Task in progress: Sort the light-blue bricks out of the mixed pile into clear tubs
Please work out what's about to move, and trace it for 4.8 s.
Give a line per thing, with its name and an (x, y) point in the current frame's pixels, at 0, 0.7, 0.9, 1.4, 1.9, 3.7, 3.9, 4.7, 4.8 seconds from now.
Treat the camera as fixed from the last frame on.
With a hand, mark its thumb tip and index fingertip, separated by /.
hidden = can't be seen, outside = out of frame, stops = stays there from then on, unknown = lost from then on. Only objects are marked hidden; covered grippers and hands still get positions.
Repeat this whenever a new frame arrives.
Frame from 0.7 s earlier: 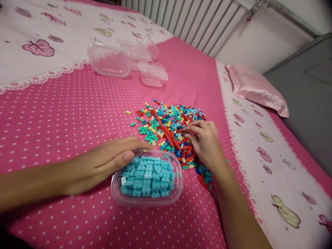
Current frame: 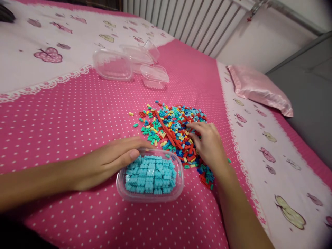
light-blue brick: hidden (189, 130) (171, 153) (166, 165) (165, 167) hidden hidden hidden hidden
left hand: (140, 156)/(156, 149) (143, 157)/(157, 154) (142, 156)/(155, 155) (143, 155)/(152, 154) (142, 155)/(152, 153) (138, 157)/(152, 148) (142, 152)/(154, 150) (140, 138)/(151, 161) (140, 140)/(151, 165)
right hand: (190, 132)/(185, 128) (193, 132)/(188, 129) (175, 154)/(161, 148) (173, 165)/(167, 171) (171, 166)/(166, 171) (190, 130)/(183, 122) (188, 132)/(184, 128) (154, 167)/(146, 170) (154, 168)/(147, 174)

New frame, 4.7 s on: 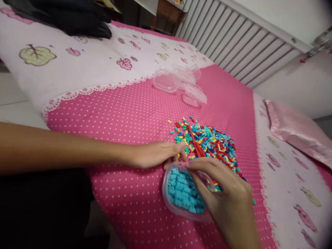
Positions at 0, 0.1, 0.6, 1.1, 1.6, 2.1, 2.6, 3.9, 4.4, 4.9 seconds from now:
long red brick strip: (194, 141) (194, 141) (194, 141) (194, 141) (194, 141) (194, 141) (194, 141) (194, 141) (186, 134) (184, 142)
short red brick strip: hidden hidden hidden hidden hidden hidden hidden hidden (224, 145) (214, 149)
left hand: (190, 142)/(186, 165) (190, 144)/(186, 168) (189, 144)/(186, 169) (186, 147)/(182, 166) (186, 149)/(185, 168) (186, 150)/(184, 168) (186, 150)/(185, 169) (197, 142)/(208, 140) (184, 132)/(187, 135) (191, 144)/(181, 146)
right hand: (193, 171)/(186, 170) (191, 172)/(185, 174) (185, 173)/(179, 174) (227, 150)/(222, 145) (215, 149)/(212, 145) (225, 150)/(227, 146) (181, 167)/(177, 166) (226, 145)/(220, 140) (226, 146)/(225, 140) (216, 149)/(208, 145)

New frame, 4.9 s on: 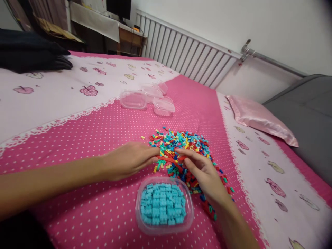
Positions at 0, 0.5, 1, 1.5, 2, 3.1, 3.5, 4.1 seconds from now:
long red brick strip: (158, 158) (157, 158) (155, 157) (153, 158) (146, 161) (146, 162) (148, 162) (157, 161)
short red brick strip: (182, 158) (186, 157) (187, 158) (180, 160) (174, 166) (176, 167) (180, 169) (184, 168)
left hand: (160, 160)/(156, 162) (161, 163)/(156, 164) (160, 161)/(156, 164) (158, 162)/(160, 162) (165, 167)/(160, 168) (169, 169)/(163, 170) (173, 170)/(164, 172) (176, 167)/(168, 163)
right hand: (183, 158)/(177, 156) (185, 158)/(182, 159) (185, 158)/(183, 158) (181, 162)/(174, 157) (178, 166)/(169, 162) (177, 168)/(169, 164) (177, 169)/(174, 167) (177, 167)/(176, 163)

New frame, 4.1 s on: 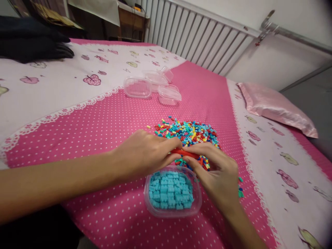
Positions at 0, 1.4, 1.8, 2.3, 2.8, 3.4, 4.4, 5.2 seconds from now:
long red brick strip: (163, 149) (166, 149) (167, 149) (168, 152) (169, 153) (173, 158) (174, 159) (169, 154)
short red brick strip: (191, 155) (188, 158) (189, 158) (189, 161) (190, 162) (192, 162) (192, 162) (192, 157)
left hand: (183, 154)/(175, 150) (180, 157)/(177, 155) (184, 159)/(178, 158) (183, 162)/(181, 160) (184, 162)/(180, 160) (186, 164)/(187, 162) (193, 165)/(185, 161) (183, 162)/(176, 152)
right hand: (184, 155)/(182, 151) (185, 157)/(183, 156) (188, 157)/(189, 157) (185, 160)/(187, 162) (185, 159)/(188, 162) (192, 161)/(192, 164) (189, 163)/(192, 164) (186, 156)/(184, 154)

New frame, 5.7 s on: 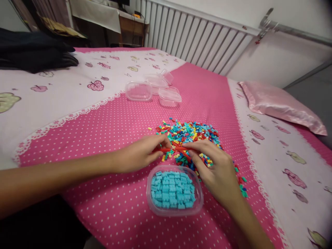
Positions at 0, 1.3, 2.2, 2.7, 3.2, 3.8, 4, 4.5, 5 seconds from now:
long red brick strip: (161, 150) (169, 152) (169, 150) (170, 150) (157, 124) (149, 124) (147, 127) (156, 139) (147, 142)
medium red brick strip: hidden hidden hidden hidden (181, 152) (182, 148) (190, 146) (191, 146) (186, 148)
short red brick strip: (183, 149) (187, 153) (187, 151) (187, 152) (178, 124) (166, 123) (165, 127) (176, 141) (168, 146)
left hand: (164, 153)/(169, 153) (176, 155)/(179, 154) (169, 153)/(170, 151) (170, 153)/(171, 151) (153, 126)/(151, 126) (144, 127)/(146, 127) (144, 128)/(145, 130) (158, 142)/(161, 140) (160, 148)/(161, 146)
right hand: (190, 150)/(182, 148) (186, 154)/(184, 153) (185, 154)/(185, 151) (184, 155)/(183, 153) (207, 138)/(197, 137) (187, 151)/(182, 146) (191, 148)/(184, 146) (193, 148)/(186, 147) (185, 152)/(180, 149)

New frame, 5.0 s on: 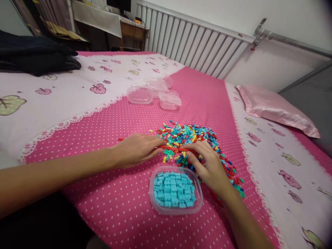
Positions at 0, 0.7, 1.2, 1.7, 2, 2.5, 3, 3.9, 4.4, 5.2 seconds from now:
long red brick strip: (149, 144) (147, 145) (147, 145) (144, 145) (142, 144) (143, 147) (143, 146) (138, 145) (141, 148) (143, 149)
medium red brick strip: (187, 149) (186, 150) (186, 150) (184, 154) (182, 154) (182, 154) (182, 154) (179, 156) (181, 157) (183, 158)
left hand: (162, 149)/(163, 147) (162, 151)/(159, 151) (163, 150)/(158, 151) (168, 155)/(165, 150) (172, 154)/(166, 152) (174, 155)/(169, 154) (174, 155)/(171, 151) (171, 154)/(168, 155) (175, 156)/(170, 155) (175, 159)/(171, 153)
right hand: (186, 153)/(181, 151) (186, 153)/(181, 151) (187, 153)/(182, 150) (184, 156)/(179, 153) (184, 156)/(179, 153) (184, 157)/(179, 152) (182, 157)/(178, 153) (181, 159)/(176, 156) (177, 159)/(177, 157) (180, 158)/(179, 157)

